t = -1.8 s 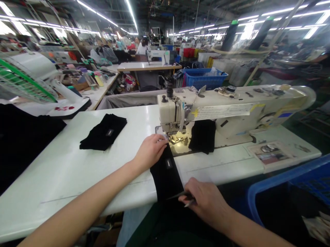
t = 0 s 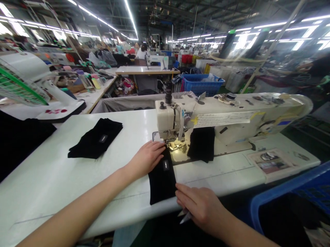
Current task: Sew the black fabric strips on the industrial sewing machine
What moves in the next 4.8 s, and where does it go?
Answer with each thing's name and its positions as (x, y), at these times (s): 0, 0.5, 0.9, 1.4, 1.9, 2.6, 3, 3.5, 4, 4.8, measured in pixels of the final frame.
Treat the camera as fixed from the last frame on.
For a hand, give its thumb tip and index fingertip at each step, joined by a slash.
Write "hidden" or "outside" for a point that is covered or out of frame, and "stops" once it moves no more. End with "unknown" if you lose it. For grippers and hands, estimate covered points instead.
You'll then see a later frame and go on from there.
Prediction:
black fabric strip with label: (162, 176) (160, 166) (160, 162) (159, 153) (158, 146) (154, 138) (153, 133) (152, 130) (152, 130) (150, 154)
pink thread snips: (185, 216) (184, 217) (183, 207) (179, 192) (175, 179) (173, 166) (173, 165) (174, 169) (174, 170) (193, 182)
left hand: (163, 155)/(168, 151) (167, 204)/(175, 195) (168, 201)/(175, 189) (166, 189)/(172, 179) (165, 177)/(170, 169) (163, 163)/(167, 156) (163, 155)/(167, 150) (163, 152)/(167, 147) (162, 152)/(167, 147) (143, 148)/(141, 149)
right hand: (182, 201)/(176, 194) (180, 202)/(175, 195) (178, 195)/(173, 190) (176, 184)/(171, 179) (173, 173)/(169, 169) (171, 161)/(170, 158) (172, 160)/(171, 158) (173, 166)/(171, 161) (174, 165)/(172, 162) (192, 177)/(187, 175)

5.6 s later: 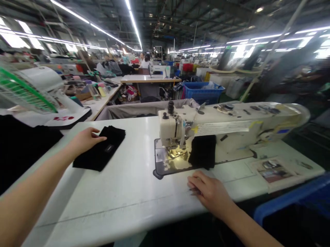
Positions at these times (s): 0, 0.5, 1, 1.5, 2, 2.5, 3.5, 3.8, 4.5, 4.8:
black fabric strip with label: (203, 152) (203, 152) (196, 171) (163, 194) (162, 188) (165, 180) (162, 177) stops
pink thread snips: (195, 191) (214, 168) (219, 217) (199, 201) (189, 206) (196, 192) (197, 229) (197, 227) (196, 228) (194, 229)
left hand: (108, 136)/(100, 134) (158, 173)/(161, 164) (199, 188)/(206, 173) (165, 168)/(164, 166) (167, 157)/(168, 158) (173, 194)/(182, 186) (176, 210)/(184, 195) (175, 209)/(184, 194) (176, 211)/(185, 197) (177, 212)/(185, 197)
right hand: (194, 183)/(189, 181) (210, 165)/(205, 164) (214, 193)/(203, 178) (184, 205)/(187, 211) (178, 205)/(184, 222) (194, 195)/(196, 202) (187, 204)/(188, 218) (187, 203)/(188, 216) (186, 202)/(187, 215) (185, 199)/(185, 214)

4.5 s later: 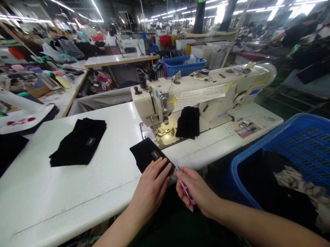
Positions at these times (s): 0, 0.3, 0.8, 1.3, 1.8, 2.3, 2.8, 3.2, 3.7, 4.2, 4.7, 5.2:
black fabric strip with label: (150, 156) (149, 156) (148, 158) (148, 159) (151, 159) (157, 169) (155, 165) (156, 165) (156, 165) (157, 163) (151, 152) (148, 142)
pink thread snips: (184, 185) (183, 186) (181, 187) (187, 185) (187, 187) (184, 193) (181, 184) (181, 183) (180, 183) (180, 187) (179, 184) (173, 168)
left hand: (166, 178)/(173, 166) (167, 179)/(173, 166) (168, 183)/(173, 167) (168, 182)/(173, 167) (162, 191)/(170, 174) (158, 154)/(159, 142) (155, 149)/(158, 139) (156, 149)/(158, 139) (156, 148)/(158, 139) (156, 156)/(160, 150) (161, 180)/(167, 170) (159, 169)/(163, 159)
right hand: (173, 169)/(176, 179) (172, 167)/(175, 179) (174, 166)/(176, 178) (182, 165)/(182, 177) (179, 176)/(170, 174) (177, 181)/(168, 179) (176, 173)/(169, 175) (176, 173)/(170, 176) (175, 173)/(169, 176) (177, 175)/(168, 172) (174, 174)/(167, 170) (169, 163)/(162, 159)

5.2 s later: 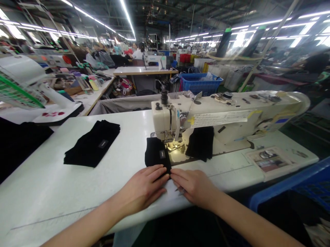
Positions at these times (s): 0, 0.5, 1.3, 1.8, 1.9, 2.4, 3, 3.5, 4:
black fabric strip with label: (157, 154) (155, 145) (150, 132) (150, 132) (150, 131) (150, 131) (147, 144) (145, 147) (98, 142)
pink thread snips: (180, 191) (175, 173) (172, 164) (172, 163) (172, 163) (172, 163) (194, 175) hidden hidden
left hand: (165, 189)/(170, 178) (163, 172)/(167, 164) (162, 153)/(165, 148) (161, 152)/(165, 147) (161, 152)/(165, 147) (161, 152)/(165, 147) (157, 162)/(160, 157) (141, 141)/(138, 141) (94, 132)/(85, 125)
right hand: (177, 184)/(170, 177) (173, 169)/(170, 165) (172, 159)/(169, 155) (173, 159)/(169, 156) (173, 159)/(170, 156) (174, 159)/(170, 156) (193, 169)/(188, 163) (202, 160)/(199, 153) (204, 156)/(199, 153)

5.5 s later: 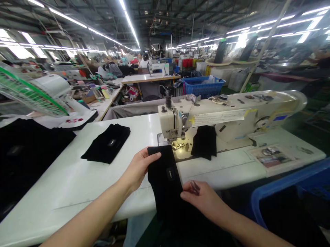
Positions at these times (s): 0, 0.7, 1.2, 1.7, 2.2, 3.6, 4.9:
black fabric strip with label: (165, 180) (164, 175) (166, 181) (169, 181) (167, 180) (167, 175) (165, 160)
pink thread snips: (195, 187) (193, 190) (192, 196) (195, 206) (191, 214) (189, 202) (189, 202)
left hand: (163, 154)/(161, 150) (165, 148)/(163, 150) (170, 150)/(169, 153) (171, 153)/(171, 154) (166, 147)/(167, 150) (170, 156)/(174, 151) (171, 192)/(179, 184)
right hand: (180, 195)/(184, 196) (178, 195)/(182, 206) (176, 203)/(182, 213) (188, 214)/(194, 216) (187, 200)/(180, 195) (185, 190)/(179, 185) (182, 190)/(178, 185)

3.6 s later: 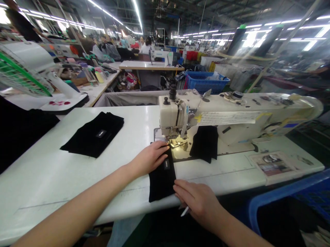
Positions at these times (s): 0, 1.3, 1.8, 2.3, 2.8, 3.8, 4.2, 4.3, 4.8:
black fabric strip with label: (162, 176) (161, 160) (159, 146) (157, 136) (154, 128) (154, 126) (153, 126) (153, 127) (151, 146)
pink thread snips: (185, 210) (184, 209) (180, 183) (175, 165) (172, 156) (175, 162) (177, 170) (177, 170) (179, 185)
left hand: (167, 155)/(171, 150) (165, 197)/(174, 188) (165, 179)/(170, 171) (164, 162)/(169, 157) (164, 149)/(167, 145) (164, 148)/(168, 144) (162, 145)/(167, 143) (162, 143)/(166, 140) (155, 169)/(159, 162)
right hand: (181, 195)/(174, 189) (178, 196)/(173, 189) (175, 176)/(170, 171) (173, 161)/(170, 157) (171, 153)/(169, 149) (174, 159)/(173, 155) (177, 165)/(173, 159) (178, 164)/(173, 159) (176, 175)/(173, 172)

